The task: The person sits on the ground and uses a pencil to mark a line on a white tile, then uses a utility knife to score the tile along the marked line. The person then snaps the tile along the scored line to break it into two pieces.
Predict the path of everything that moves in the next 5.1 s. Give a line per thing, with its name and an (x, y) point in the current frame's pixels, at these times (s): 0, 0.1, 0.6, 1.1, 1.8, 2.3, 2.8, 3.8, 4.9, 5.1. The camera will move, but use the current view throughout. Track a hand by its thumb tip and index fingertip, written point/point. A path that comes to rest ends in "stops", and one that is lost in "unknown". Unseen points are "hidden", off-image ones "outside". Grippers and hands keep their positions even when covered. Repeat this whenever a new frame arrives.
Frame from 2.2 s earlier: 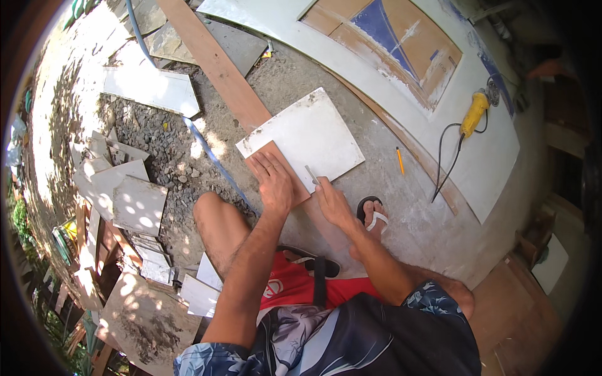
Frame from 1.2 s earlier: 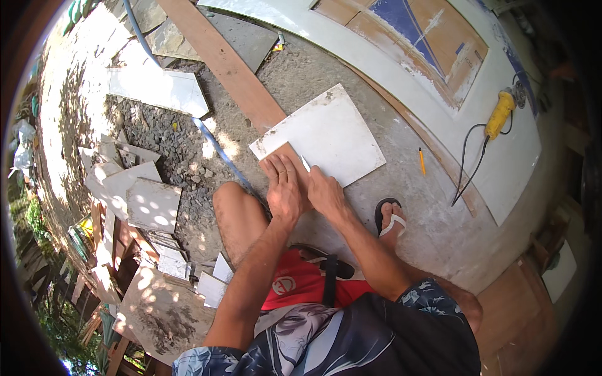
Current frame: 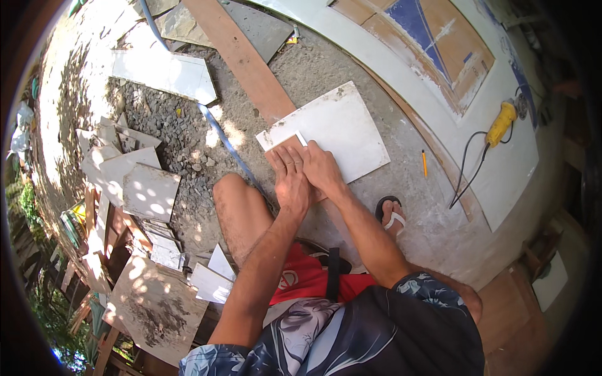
small brown rectangular board: (293, 165) (294, 163) (297, 165) (294, 163) (294, 164) (297, 165) (292, 164) (297, 158) (296, 155) (300, 150)
metal utility knife blade: (302, 139) (303, 137) (343, 201) (314, 161) (315, 161) (334, 195) (301, 137) (416, 189) (315, 134) (305, 123)
left hand: (302, 174)/(292, 149) (300, 173)/(295, 147) (298, 175)/(286, 145) (304, 176)/(284, 147) (312, 183)/(287, 145) (311, 185)/(286, 145) (312, 181)/(289, 146) (315, 183)/(284, 140) (295, 157)/(283, 138) (298, 153)/(288, 135)
right hand: (305, 149)/(310, 153) (304, 147)/(310, 151) (346, 214)/(350, 211) (317, 173)/(322, 175) (319, 174)/(325, 174) (337, 206)/(342, 205) (302, 148)/(309, 151) (420, 205)/(426, 205) (342, 132)/(340, 126) (329, 126)/(327, 118)

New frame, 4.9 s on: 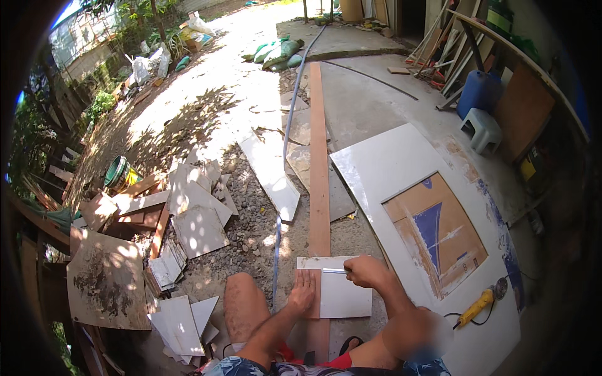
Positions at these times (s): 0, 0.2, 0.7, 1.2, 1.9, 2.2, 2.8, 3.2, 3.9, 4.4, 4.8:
white square tile: (337, 289) (337, 289) (337, 289) (337, 289) (337, 289) (337, 289) (337, 289) (337, 289) (332, 286) (315, 287) (318, 285)
small brown rectangular board: (309, 292) (313, 291) (316, 291) (312, 292) (309, 293) (309, 291) (306, 287) (307, 286) (342, 291) (342, 291) (318, 290)
metal utility knife blade: (334, 271) (332, 264) (325, 258) (328, 251) (367, 264) (328, 325) (366, 303) (391, 296) (379, 287) (361, 291) (370, 304)
left hand: (309, 290)/(309, 273) (312, 289)/(313, 274) (314, 290)/(315, 275) (310, 289)/(311, 275) (310, 308)/(311, 274) (309, 289)/(299, 271) (318, 296)/(293, 278) (323, 295)/(294, 279) (298, 290)/(291, 283) (280, 286)/(276, 280) (311, 299)/(300, 282)
right hand: (349, 276)/(350, 274) (344, 271)/(345, 267) (336, 264)/(339, 260) (334, 256)/(337, 253) (373, 272)/(376, 266) (337, 326)/(326, 309) (366, 308)/(371, 306) (383, 295)/(386, 295) (373, 293)/(380, 288) (356, 299)/(360, 291) (364, 304)/(365, 299)

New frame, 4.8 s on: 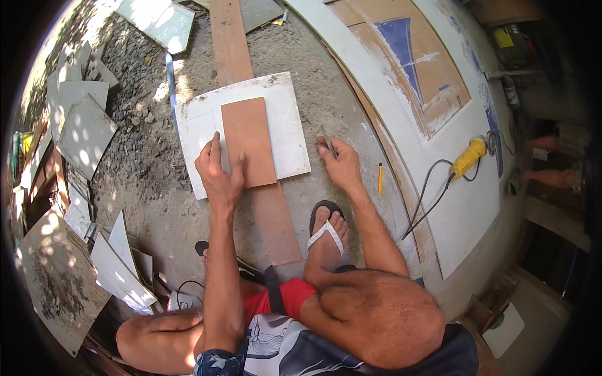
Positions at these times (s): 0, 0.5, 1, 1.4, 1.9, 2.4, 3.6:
small brown rectangular board: (248, 142) (242, 140) (260, 136) (267, 138) (261, 134) stops
metal utility knife blade: (331, 148) (309, 128) (324, 151) (311, 172) (293, 164) (290, 167) (281, 172)
left hand: (241, 157)/(215, 135) (272, 163)/(234, 137) (292, 157)/(252, 132) (280, 190)/(268, 143) (269, 181)/(260, 141) (265, 181)/(258, 147) (256, 183)/(254, 151)
right hand: (322, 149)/(321, 141) (298, 131)/(311, 134) (319, 161)/(322, 159) (307, 181)/(309, 161) (296, 173)/(296, 155) (298, 174)/(298, 159) (295, 174)/(294, 162)

